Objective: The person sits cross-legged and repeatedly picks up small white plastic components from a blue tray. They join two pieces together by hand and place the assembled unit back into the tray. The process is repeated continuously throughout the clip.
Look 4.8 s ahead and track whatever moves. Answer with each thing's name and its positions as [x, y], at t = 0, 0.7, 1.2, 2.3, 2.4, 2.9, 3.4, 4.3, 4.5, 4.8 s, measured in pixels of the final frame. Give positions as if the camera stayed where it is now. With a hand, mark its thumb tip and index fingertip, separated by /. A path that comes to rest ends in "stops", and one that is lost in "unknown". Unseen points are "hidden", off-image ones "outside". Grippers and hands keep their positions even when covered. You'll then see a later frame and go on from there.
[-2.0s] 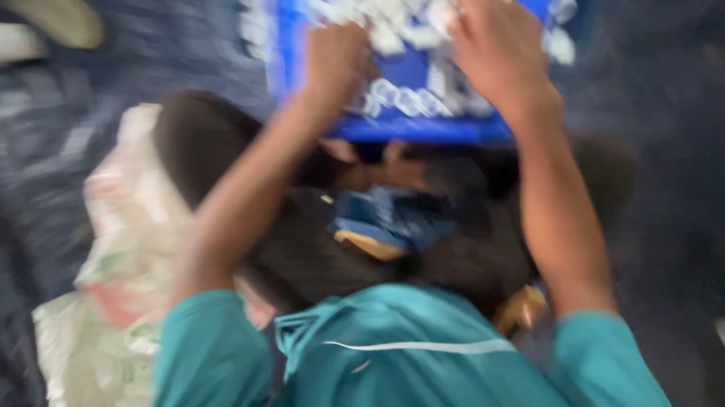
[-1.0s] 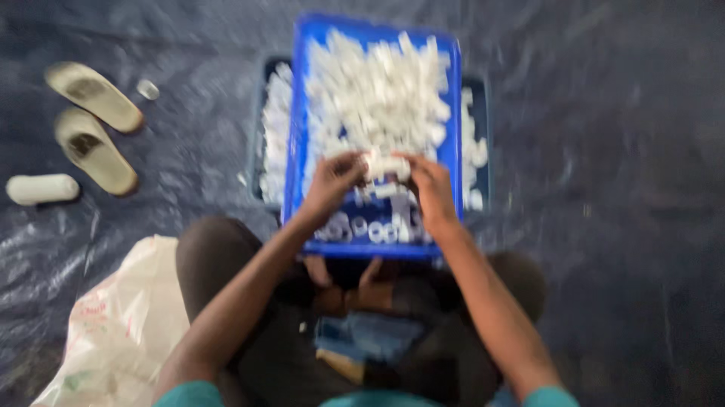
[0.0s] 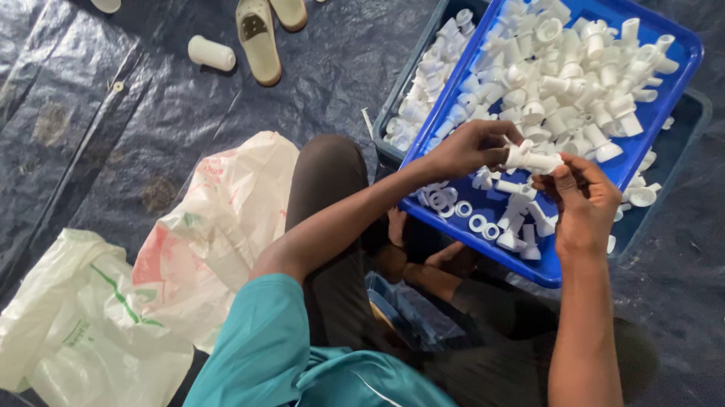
white plastic tap fitting: [532, 159] [501, 162] [518, 165] [522, 156] [522, 158] [521, 156] [534, 163] [519, 154] [526, 165] [533, 165]
left hand: [506, 154]/[520, 145] [480, 155]/[488, 144] [462, 163]/[508, 158] [499, 146]/[515, 140] [499, 150]/[517, 143] [499, 144]/[513, 140] [508, 151]/[525, 145] [491, 140]/[509, 133] [490, 160]/[524, 147] [495, 156]/[530, 145]
right hand: [560, 166]/[557, 157] [530, 172]/[531, 149] [537, 176]/[538, 153] [547, 170]/[551, 148] [548, 169]/[550, 149] [550, 171]/[544, 158] [583, 161]/[566, 146] [547, 175]/[548, 151] [566, 166]/[533, 180] [573, 159]/[541, 195]

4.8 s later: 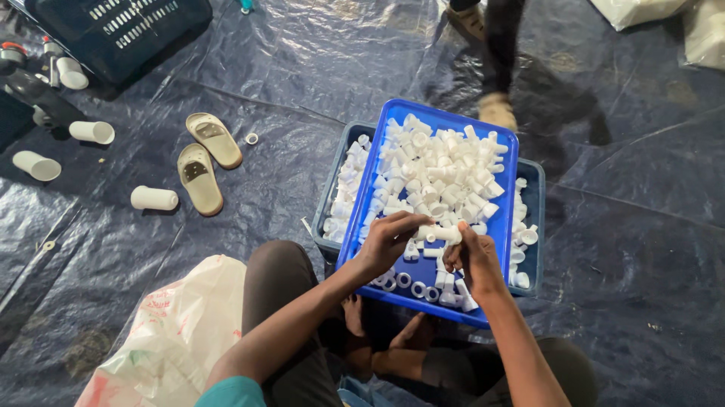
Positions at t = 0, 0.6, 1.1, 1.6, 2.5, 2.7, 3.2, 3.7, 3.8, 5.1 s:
white plastic tap fitting: [439, 234] [436, 226] [438, 225] [440, 242] [420, 236] [429, 236] [419, 235] [421, 230] stops
left hand: [412, 232]/[430, 220] [419, 224]/[426, 217] [416, 221]/[422, 211] [426, 227]/[438, 233] [423, 236]/[429, 218] [427, 233]/[424, 230] [415, 215]/[419, 230] [415, 214]/[419, 229] [414, 213]/[420, 225] [417, 217]/[417, 232]
right hand: [464, 225]/[454, 255] [457, 233]/[457, 221] [466, 224]/[462, 246] [449, 252]/[463, 249] [439, 238]/[440, 243] [450, 238]/[437, 262] [447, 213]/[461, 214] [409, 183]/[431, 177] [405, 181]/[427, 175] [407, 239]/[430, 207]

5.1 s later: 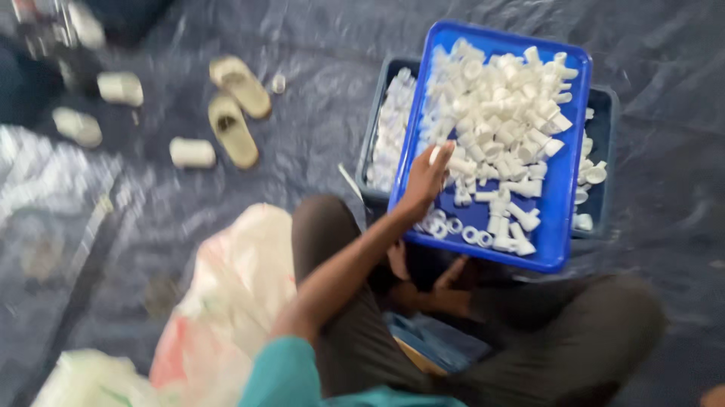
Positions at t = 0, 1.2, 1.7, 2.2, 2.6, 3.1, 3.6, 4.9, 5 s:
white plastic tap fitting: [453, 162] [459, 177] [454, 179] [455, 173] [452, 176] [453, 169] [467, 168] [465, 174] [465, 174]
left hand: [447, 151]/[447, 167] [460, 177]/[458, 161] [447, 158]/[452, 178] [453, 158]/[452, 169] [444, 153]/[449, 175] [448, 152]/[452, 166] [465, 163]/[464, 160] [459, 154]/[465, 174] [460, 156]/[464, 173]
right hand: [438, 183]/[465, 144] [472, 186]/[473, 174] [458, 190]/[467, 167] [467, 185]/[473, 174] [468, 190]/[469, 183] [465, 189]/[475, 171] [484, 178]/[487, 166] [481, 191]/[489, 177] [480, 191]/[488, 175]

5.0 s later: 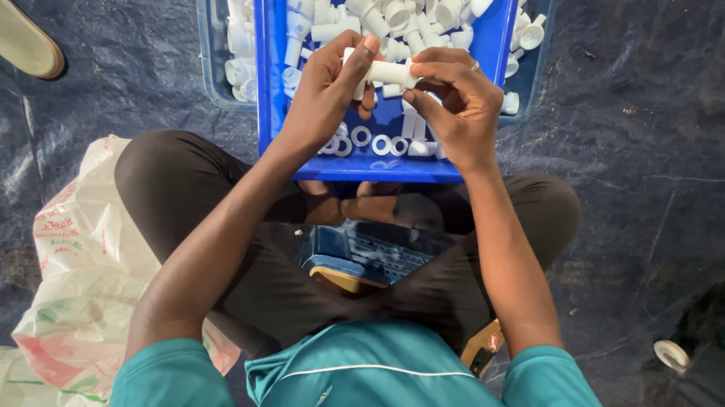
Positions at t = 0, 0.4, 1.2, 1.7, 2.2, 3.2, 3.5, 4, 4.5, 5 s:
white plastic tap fitting: [383, 72] [390, 71] [385, 61] [390, 63] [372, 38] [379, 46] [379, 52] [388, 56] stops
left hand: [371, 44]/[380, 68] [386, 61]/[386, 59] [374, 46]/[382, 51] [387, 55]/[388, 48] [358, 31]/[364, 45] [357, 29]/[370, 38] [367, 36]/[375, 41] [387, 59]/[385, 43] [366, 36]/[383, 45] [374, 40]/[383, 42]
right hand: [405, 95]/[415, 70] [422, 83]/[420, 61] [413, 87]/[424, 59] [419, 83]/[427, 54] [409, 56]/[400, 73] [410, 64]/[416, 40] [407, 66]/[410, 40] [420, 63]/[418, 42] [410, 70]/[419, 37] [422, 57]/[414, 67]

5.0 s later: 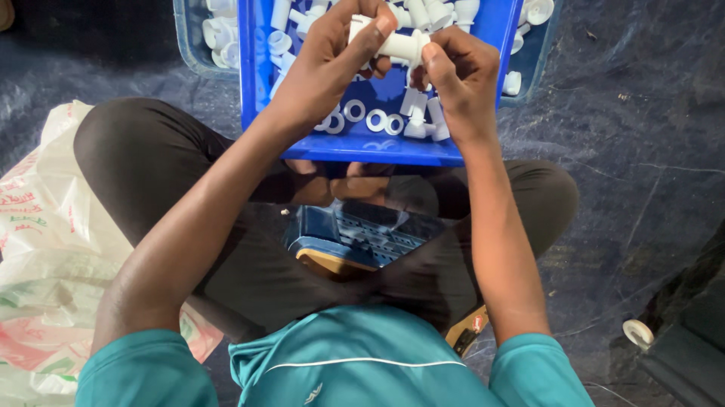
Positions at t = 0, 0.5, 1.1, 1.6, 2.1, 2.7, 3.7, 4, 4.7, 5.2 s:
white plastic tap fitting: [391, 42] [386, 43] [389, 40] [394, 43] [402, 52] [396, 41] [396, 46] [398, 39] [365, 71] [384, 52]
left hand: [382, 28]/[389, 30] [376, 22]/[387, 31] [383, 25]/[388, 31] [395, 45]/[395, 32] [402, 64]/[405, 49] [396, 44]/[399, 37] [392, 41]/[398, 33] [396, 37]/[400, 28] [365, 65]/[368, 51] [359, 53]/[371, 53]
right hand: [427, 50]/[416, 60] [415, 62]/[419, 34] [412, 61]/[424, 31] [424, 56]/[427, 28] [449, 39]/[426, 66] [432, 53]/[433, 28] [436, 50]/[429, 49] [466, 39]/[426, 46] [399, 72]/[389, 79] [361, 82]/[352, 72]

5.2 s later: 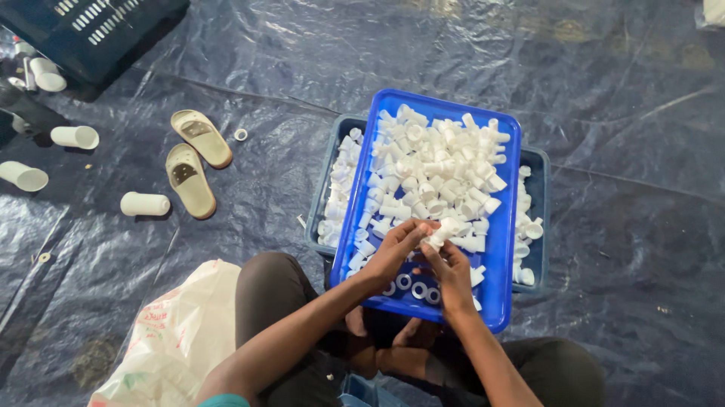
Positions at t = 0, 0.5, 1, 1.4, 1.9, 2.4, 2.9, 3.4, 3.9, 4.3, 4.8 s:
white plastic tap fitting: [442, 233] [428, 250] [430, 250] [423, 245] [423, 242] [417, 237] [420, 239] [419, 244] [430, 244] [424, 238] [440, 276]
left hand: [426, 231]/[433, 232] [420, 225]/[426, 234] [422, 229]/[431, 229] [415, 223]/[415, 230] [408, 225]/[412, 226] [401, 218]/[408, 219] [408, 220]/[409, 221] [406, 222]/[417, 219] [417, 222]/[430, 223] [413, 218]/[424, 217] [437, 287]/[455, 268]
right hand: [426, 249]/[421, 244] [437, 262]/[422, 273] [428, 264]/[433, 269] [426, 273]/[442, 249] [442, 245]/[425, 253] [444, 238]/[422, 255] [420, 250]/[443, 238] [418, 256]/[428, 250] [448, 241]/[428, 256] [415, 251]/[440, 233] [453, 265]/[437, 289]

